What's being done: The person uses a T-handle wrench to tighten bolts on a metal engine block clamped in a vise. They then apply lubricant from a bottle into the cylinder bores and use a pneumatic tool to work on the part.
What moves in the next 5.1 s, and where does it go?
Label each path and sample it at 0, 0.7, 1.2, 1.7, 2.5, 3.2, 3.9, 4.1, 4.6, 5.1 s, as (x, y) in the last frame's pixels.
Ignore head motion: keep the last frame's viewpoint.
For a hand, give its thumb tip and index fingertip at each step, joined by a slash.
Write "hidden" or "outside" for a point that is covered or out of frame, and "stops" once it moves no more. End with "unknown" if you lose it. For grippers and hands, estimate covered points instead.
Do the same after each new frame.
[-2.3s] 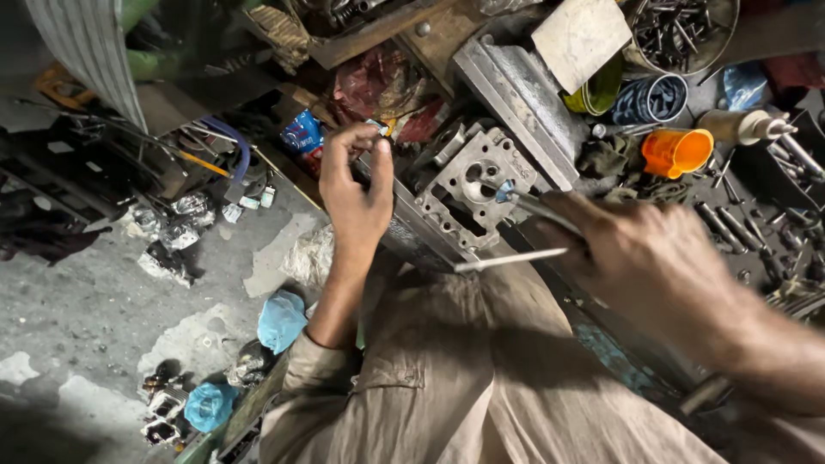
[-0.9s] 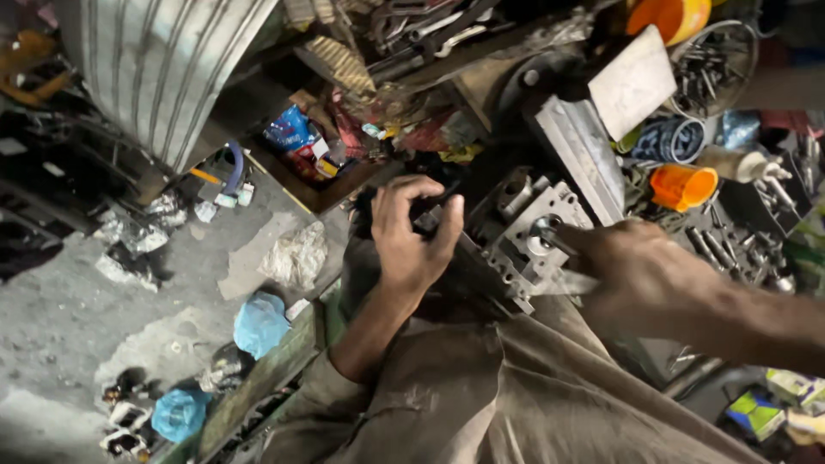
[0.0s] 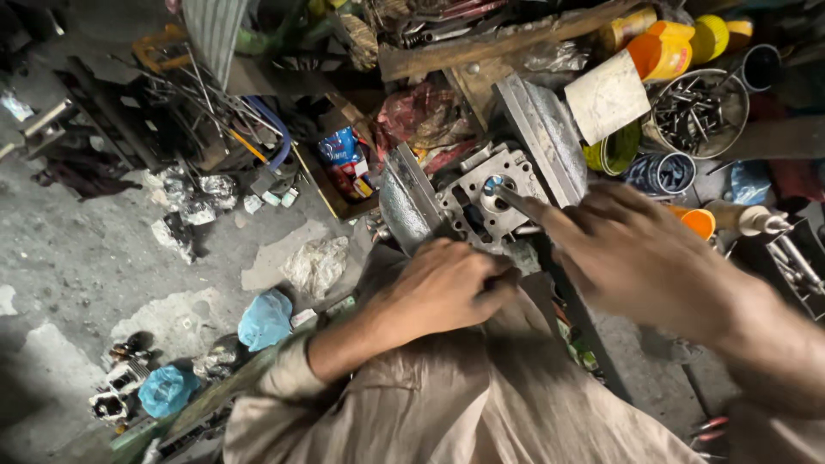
steel T-handle wrench: (522, 205) (530, 214) (491, 224) (516, 230) (562, 242) (519, 213) (567, 235) (584, 235) (531, 219) (595, 251)
small blue cutter head: (492, 187) (513, 203) (455, 206) hidden hidden (501, 198) (509, 202) (511, 203) (517, 205) (507, 198)
left hand: (511, 288)/(507, 276) (475, 327)/(474, 280) (665, 171)/(669, 142) (520, 296)/(472, 306) (718, 193)/(706, 153) (484, 320)/(480, 311) (697, 211)/(690, 168) (589, 222)/(501, 235) (501, 307)/(487, 258) (707, 202)/(695, 178)
right hand: (587, 230)/(532, 199) (576, 285)/(578, 268) (584, 285)/(573, 266) (606, 240)/(596, 186) (577, 245)/(556, 229) (568, 269)/(549, 224) (602, 225)/(562, 229) (680, 215)/(700, 179) (561, 280)/(572, 246) (566, 237)/(557, 244)

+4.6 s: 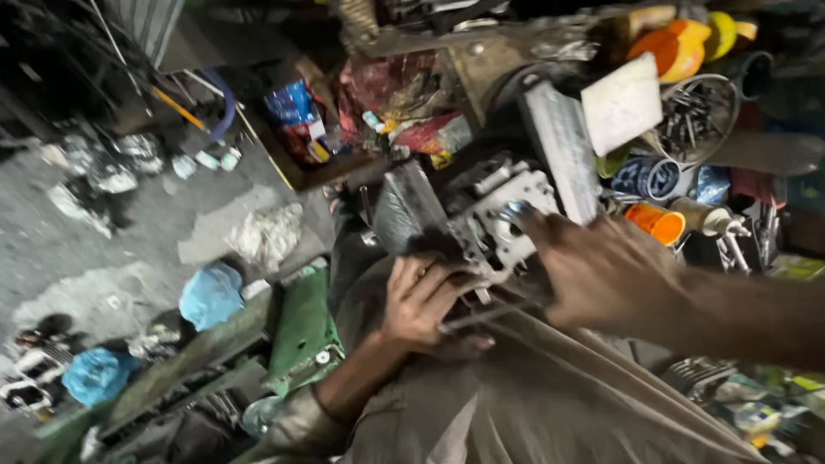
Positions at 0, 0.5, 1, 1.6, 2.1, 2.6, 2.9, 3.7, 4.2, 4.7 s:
steel T-handle wrench: (531, 232) (587, 262) (538, 233) (558, 230) (573, 228) (726, 252) (660, 236) (661, 216) (665, 239) (393, 295)
small blue cutter head: (513, 211) (507, 208) (500, 203) hidden hidden (759, 203) (666, 186) (662, 173) (672, 196) (375, 276)
left hand: (502, 330)/(485, 275) (692, 213)/(679, 185) (511, 348)/(480, 326) (587, 226)/(585, 178) (697, 199)/(687, 180) (453, 227)/(448, 196) (497, 251)/(492, 203) (470, 199)/(441, 138) (516, 275)/(504, 264) (416, 307)/(394, 275)
right hand: (558, 296)/(568, 258) (577, 263)/(559, 263) (636, 273)/(590, 248) (559, 269)/(539, 227) (581, 270)/(575, 260) (723, 300)/(689, 308) (670, 277)/(637, 304) (666, 243)/(672, 200) (646, 271)/(664, 216) (497, 352)/(507, 313)

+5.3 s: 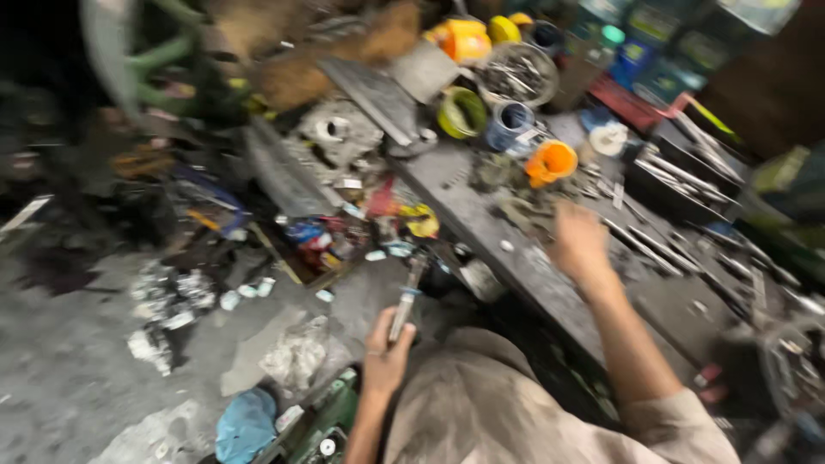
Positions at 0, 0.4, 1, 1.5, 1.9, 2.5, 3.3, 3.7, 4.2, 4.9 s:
steel T-handle wrench: (401, 317) (402, 310) (416, 290) (383, 288) (409, 277) (384, 284) (370, 336) (382, 315) (372, 279) (356, 316)
small blue cutter head: (411, 291) (423, 286) (438, 273) hidden hidden hidden (396, 330) (407, 325) (399, 284) (387, 321)
large olive-green rag: (548, 222) (563, 196) (580, 165) (410, 275) (424, 270) (404, 300) hidden hidden (600, 239) (600, 239)
left hand: (411, 323)/(405, 311) (410, 318)/(404, 296) (421, 302)/(422, 280) (374, 305)/(391, 286) (411, 264)/(410, 259) (384, 272)/(381, 265) (336, 306)/(354, 327) (345, 263)/(363, 296) (328, 225)/(347, 258) (309, 267)/(331, 295)
right hand: (531, 235)/(560, 213) (566, 199)/(577, 198) (540, 183)/(545, 167) (420, 302)/(411, 270) (430, 275)/(424, 258) (408, 314)/(393, 307) (502, 186)/(500, 166) (445, 260)/(425, 260) (404, 290)/(408, 263) (392, 344)/(388, 309)

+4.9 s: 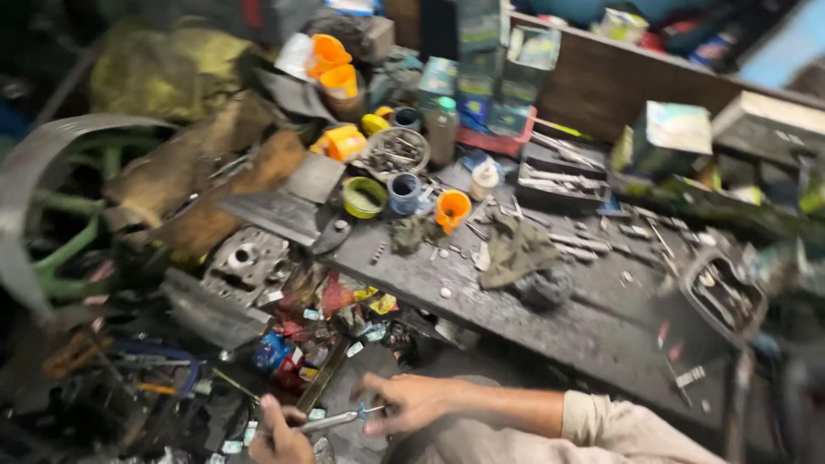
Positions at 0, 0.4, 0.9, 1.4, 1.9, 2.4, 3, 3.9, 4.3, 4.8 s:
steel T-handle wrench: (329, 421) (340, 449) (369, 370) (410, 293) (431, 283) (429, 289) (413, 285) (399, 302) (413, 295) (320, 384)
small blue cutter head: (362, 412) (379, 394) (399, 372) (439, 302) (459, 295) (461, 307) hidden hidden hidden hidden
small silver cutter head: hidden hidden hidden hidden hidden hidden hidden (550, 176) (464, 240) (339, 351)
left hand: (267, 391)/(301, 410) (276, 413)/(307, 437) (321, 337)/(343, 362) (370, 251)/(388, 278) (401, 242)/(412, 271) (400, 247)/(411, 272) (382, 270)/(397, 286) (389, 311)/(398, 303) (418, 299)/(409, 286) (273, 390)/(312, 380)
right hand: (370, 434)/(357, 400) (376, 458)/(378, 440) (407, 388)/(410, 370) (439, 319)/(447, 294) (455, 307)/(469, 286) (457, 300)/(451, 308) (540, 198)/(551, 195) (558, 180)/(558, 170) (475, 244)/(463, 230) (351, 353)/(332, 343)

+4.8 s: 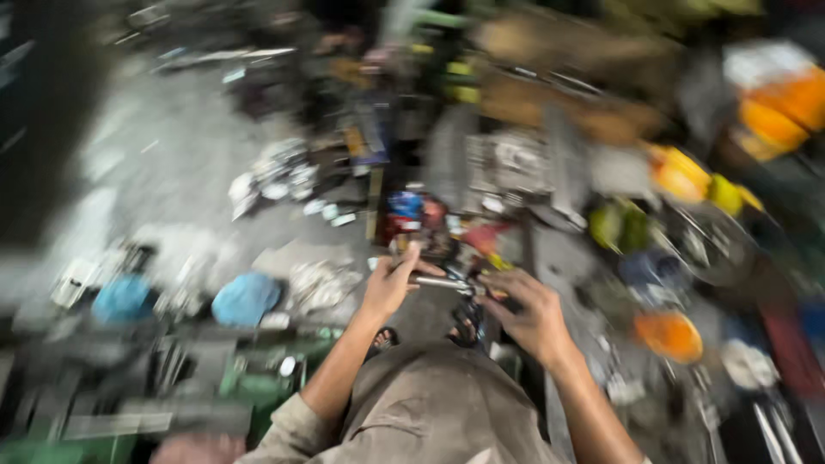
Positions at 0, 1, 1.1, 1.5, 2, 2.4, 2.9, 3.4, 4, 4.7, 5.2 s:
steel T-handle wrench: (438, 282) (314, 312) (312, 306) (327, 289) (353, 290) (375, 293) (349, 311) (372, 302) (419, 298) (556, 251) (544, 188)
small silver cutter head: (477, 290) (351, 280) (348, 276) (367, 262) (401, 270) (428, 285) (389, 311) (408, 304) (451, 306) (557, 214) (524, 169)
left hand: (420, 247)/(437, 273) (249, 323)/(295, 312) (245, 317)/(294, 304) (253, 296)/(305, 289) (273, 288)/(319, 291) (306, 273)/(342, 289) (303, 277)/(336, 297) (328, 267)/(359, 286) (387, 257)/(408, 277) (532, 334)/(542, 315) (460, 296)/(466, 295)
right hand: (480, 301)/(482, 280) (337, 254)/(364, 295) (341, 245)/(363, 291) (363, 236)/(375, 278) (408, 245)/(406, 286) (438, 268)/(427, 296) (402, 295)/(389, 328) (416, 289)/(405, 321) (473, 292)/(449, 311) (547, 267)/(546, 232) (553, 209)/(542, 174)

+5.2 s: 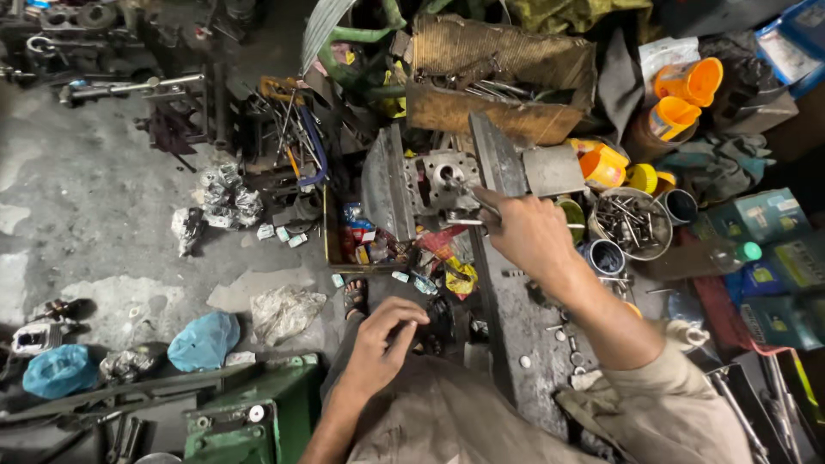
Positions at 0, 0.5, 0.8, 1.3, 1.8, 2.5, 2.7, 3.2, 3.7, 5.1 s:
steel T-handle wrench: (482, 201) (471, 204) (489, 242) (480, 254) (458, 163) (465, 209) (474, 209) (496, 228) (515, 245) (528, 250)
small silver cutter head: (460, 184) (457, 195) (475, 237) (466, 241) (439, 148) (460, 209) (469, 215) hidden hidden hidden
left hand: (415, 324)/(421, 323) (355, 207)/(354, 193) (395, 181)/(394, 170) (391, 210)/(388, 196) (402, 169)/(409, 184) (447, 245)/(451, 251) (417, 255)/(432, 253) (458, 255)/(472, 232) (582, 210)/(564, 225) (606, 203)/(618, 200)
right hand: (494, 221)/(478, 187) (516, 207)/(467, 188) (524, 273)/(494, 252) (493, 266)/(479, 267) (587, 191)/(615, 189) (486, 238)/(472, 207) (511, 240)/(491, 217) (501, 274)/(500, 226) (508, 260)/(528, 215) (525, 245)/(535, 227)

